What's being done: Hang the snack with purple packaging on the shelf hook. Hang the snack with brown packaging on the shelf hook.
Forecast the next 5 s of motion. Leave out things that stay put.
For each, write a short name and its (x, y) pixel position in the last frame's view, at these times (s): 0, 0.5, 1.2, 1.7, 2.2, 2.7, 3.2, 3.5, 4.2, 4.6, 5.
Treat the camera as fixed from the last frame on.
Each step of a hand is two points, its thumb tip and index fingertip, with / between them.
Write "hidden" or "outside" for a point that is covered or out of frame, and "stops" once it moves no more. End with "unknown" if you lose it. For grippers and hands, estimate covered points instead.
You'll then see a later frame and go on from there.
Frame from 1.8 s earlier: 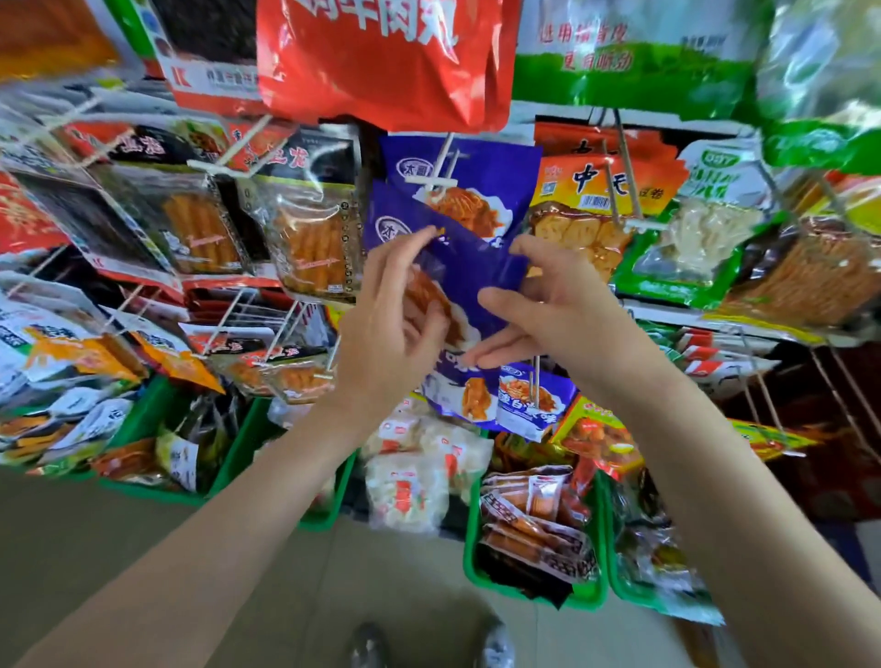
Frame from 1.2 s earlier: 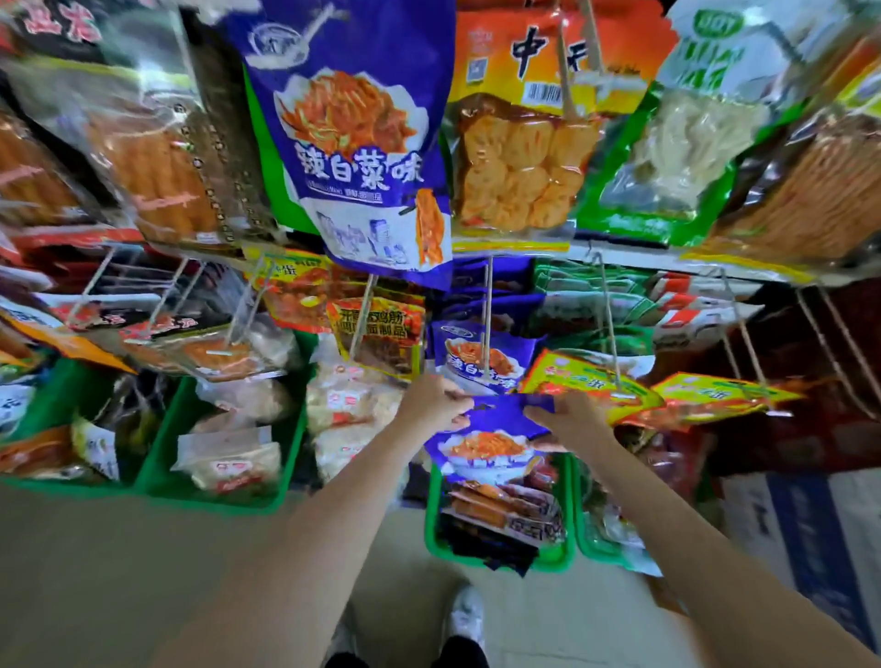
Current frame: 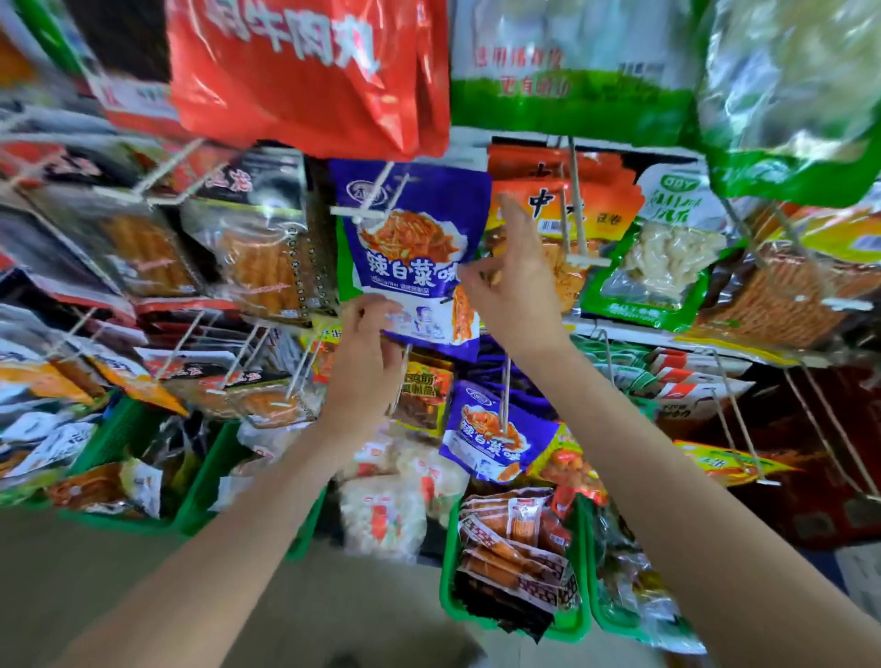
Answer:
purple snack packet: (413, 255) (395, 274) (472, 522) (506, 453) (509, 450) (493, 441) stops
yellow and orange snack packet: (567, 464) (567, 464) (567, 464) (567, 464) (567, 464) (642, 485) (580, 564) (386, 526) (296, 397) (312, 421) (329, 364)
left hand: (383, 341)/(398, 309) (318, 297)/(338, 249) (454, 476)/(450, 483) (492, 410)/(484, 420) (485, 409)/(495, 389) (578, 482)/(595, 456) (538, 505)/(534, 509) (372, 488)/(368, 493) (288, 395)/(289, 394) (292, 374)/(300, 370) (266, 354)/(281, 346)
right hand: (465, 265)/(489, 195) (435, 235)/(442, 247) (531, 489)/(528, 477) (552, 427)/(557, 431) (602, 480)/(596, 461) (643, 479)/(631, 475) (549, 512)/(570, 525) (395, 489)/(405, 492) (306, 386)/(312, 384) (327, 370)/(326, 372) (339, 377)/(327, 363)

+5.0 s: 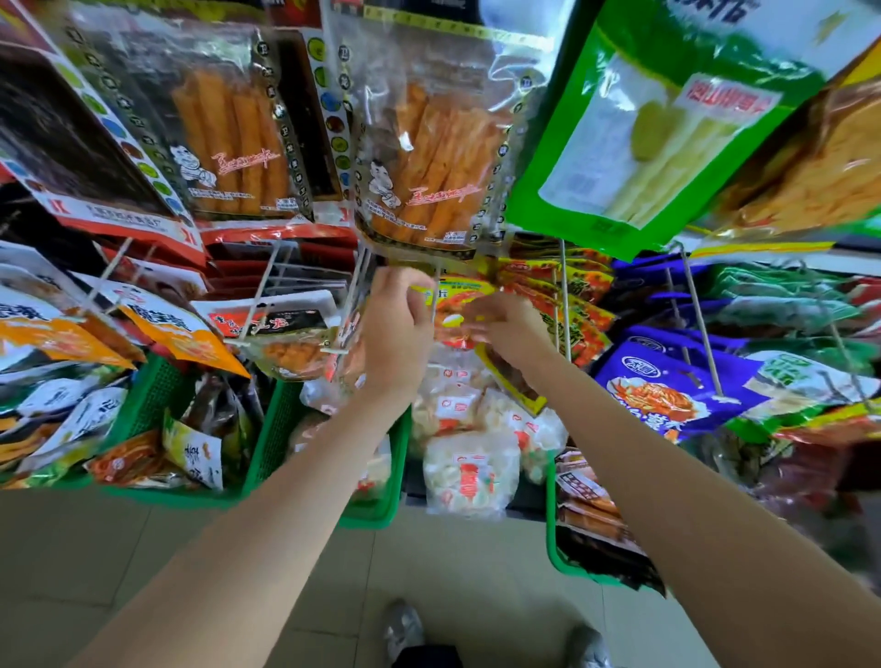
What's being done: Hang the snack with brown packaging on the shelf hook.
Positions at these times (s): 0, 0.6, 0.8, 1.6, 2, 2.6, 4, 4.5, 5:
yellow and orange snack packet: (457, 310) (438, 313) (438, 313) (438, 313) (438, 313) (438, 313) hidden hidden hidden
yellow and orange snack packet: (833, 424) (833, 424) (828, 398) (730, 535) (501, 461) (451, 372) (443, 317) stops
clear packet of brown snack: (354, 362) (354, 362) (354, 362) (354, 362) (354, 362) (354, 362) (312, 358) (297, 353) (309, 365)
left hand: (407, 299)/(427, 287) outside outside outside/(876, 486) (520, 456)/(512, 444) (420, 356)/(422, 342) (302, 387)/(295, 369) (177, 349)/(188, 326) (227, 326)/(253, 300)
right hand: (486, 326)/(465, 308) outside outside outside (542, 450)/(534, 449) (451, 355)/(436, 350) (325, 330)/(301, 308) (272, 333)/(274, 325) (265, 365)/(274, 336)

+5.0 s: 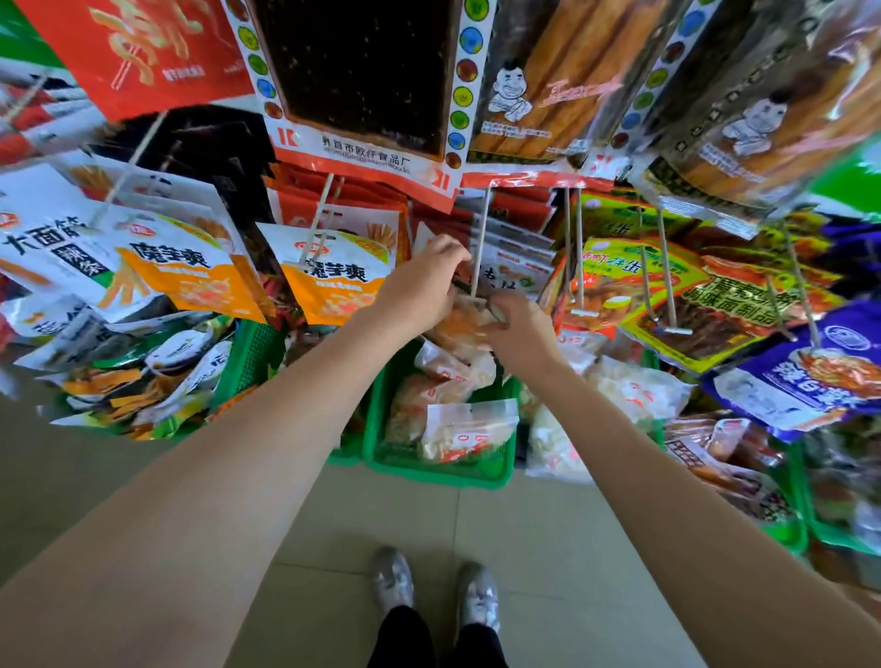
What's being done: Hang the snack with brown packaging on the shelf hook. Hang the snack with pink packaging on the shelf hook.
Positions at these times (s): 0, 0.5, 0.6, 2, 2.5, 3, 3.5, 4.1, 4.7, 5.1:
orange and white konjac snack packet: (330, 273) (330, 273) (330, 273) (314, 334) outside outside outside outside stops
orange and white konjac snack packet: (186, 269) (186, 269) (186, 269) (186, 269) (186, 269) (186, 269) (186, 269) (186, 269) (141, 300) outside
left hand: (448, 282)/(468, 255) (413, 295)/(428, 274) (417, 305)/(435, 275) (2, 253)/(40, 207) unknown
right hand: (494, 325)/(488, 294) (514, 305)/(499, 275) (507, 308)/(492, 282) (235, 269)/(263, 274) outside outside outside (5, 165)/(24, 173) (103, 253)/(114, 278) outside

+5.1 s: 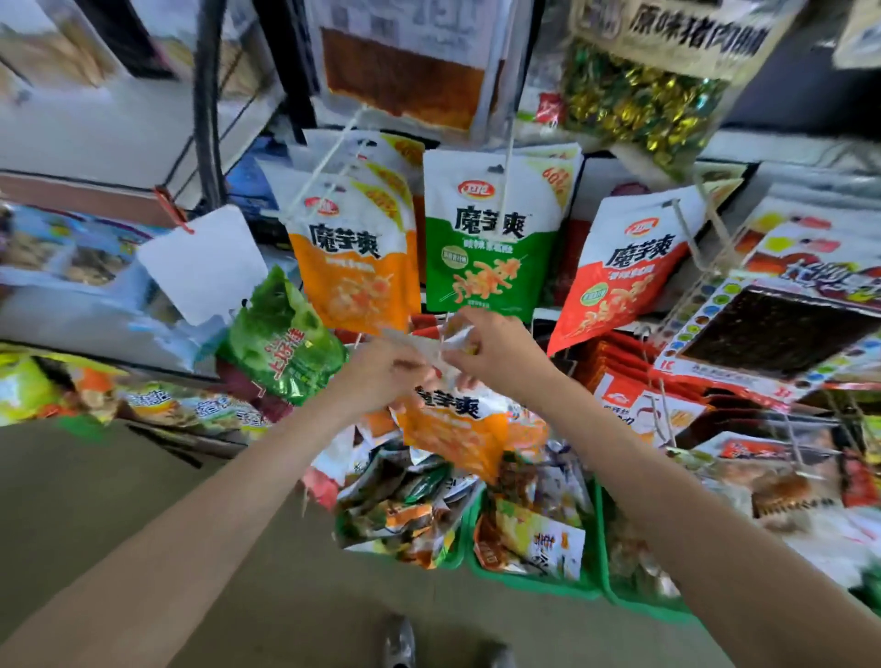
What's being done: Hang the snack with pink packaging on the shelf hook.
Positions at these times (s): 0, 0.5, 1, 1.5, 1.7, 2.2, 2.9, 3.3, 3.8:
orange and white konjac snack packet: (452, 413) (351, 308) (384, 254) (362, 238) stops
white spicy gluten strip packet: (436, 417) (436, 417) (436, 417) (436, 415) (429, 420) (428, 429) (644, 376) outside outside
left hand: (431, 367)/(438, 384) (287, 236)/(276, 196) (364, 280)/(347, 214) (395, 395)/(405, 387) (386, 393)/(398, 387) (383, 403)/(396, 393) (774, 292)/(762, 312) outside outside
right hand: (446, 354)/(449, 348) (303, 223)/(308, 236) (373, 189)/(360, 153) (467, 399)/(450, 381) (453, 398)/(439, 385) (447, 414)/(448, 412) (771, 292)/(787, 294) outside outside

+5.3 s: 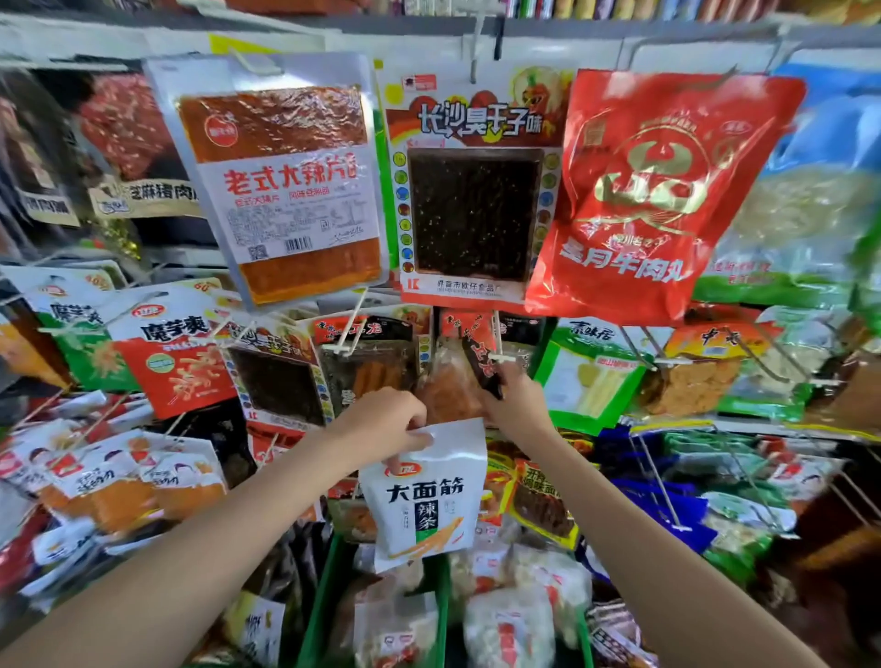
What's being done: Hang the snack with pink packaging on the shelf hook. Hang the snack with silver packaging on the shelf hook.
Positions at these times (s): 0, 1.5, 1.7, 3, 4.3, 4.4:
white spicy gluten strip packet: (424, 496) (286, 571) (242, 540) (184, 466) (197, 482) (197, 480)
left hand: (434, 433)/(408, 440) (289, 523)/(275, 530) (242, 481)/(235, 490) (206, 416)/(178, 421) (222, 424)/(204, 430) (218, 423)/(198, 428)
right hand: (480, 386)/(490, 378) (309, 528)/(308, 519) (285, 440)/(278, 427) (215, 376)/(242, 351) (324, 389)/(329, 371) (253, 386)/(254, 383)

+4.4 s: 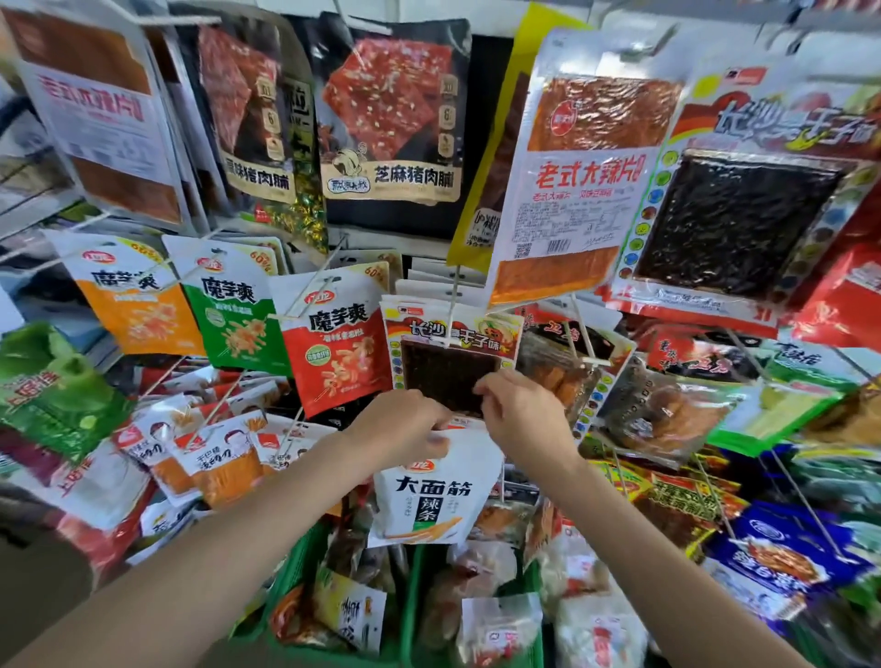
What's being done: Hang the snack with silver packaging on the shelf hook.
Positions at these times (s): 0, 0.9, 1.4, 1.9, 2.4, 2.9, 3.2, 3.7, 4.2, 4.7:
white spicy gluten strip packet: (434, 489) (227, 491) (264, 543) (330, 557) (422, 546) (432, 556) (434, 547) (392, 516) (398, 481) (370, 482)
white and orange cartoon-face snack packet: (406, 469) (406, 469) (406, 469) (406, 469) (411, 468) (408, 478) (403, 489) (319, 514) (319, 549) (278, 498)
left hand: (445, 429)/(426, 433) (226, 445)/(214, 451) (261, 495)/(262, 496) (340, 506)/(341, 508) (387, 456)/(402, 438) (392, 456)/(392, 454) (389, 465)/(394, 466) (320, 485)/(315, 498) (294, 501)/(282, 518) (264, 469)/(272, 466)
right hand: (490, 394)/(478, 388) (304, 441)/(292, 442) (270, 503)/(277, 509) (342, 518)/(350, 524) (444, 521)/(442, 517) (463, 522)/(452, 520) (457, 526)/(439, 517) (409, 486)/(404, 483) (422, 474)/(414, 463) (284, 468)/(292, 459)

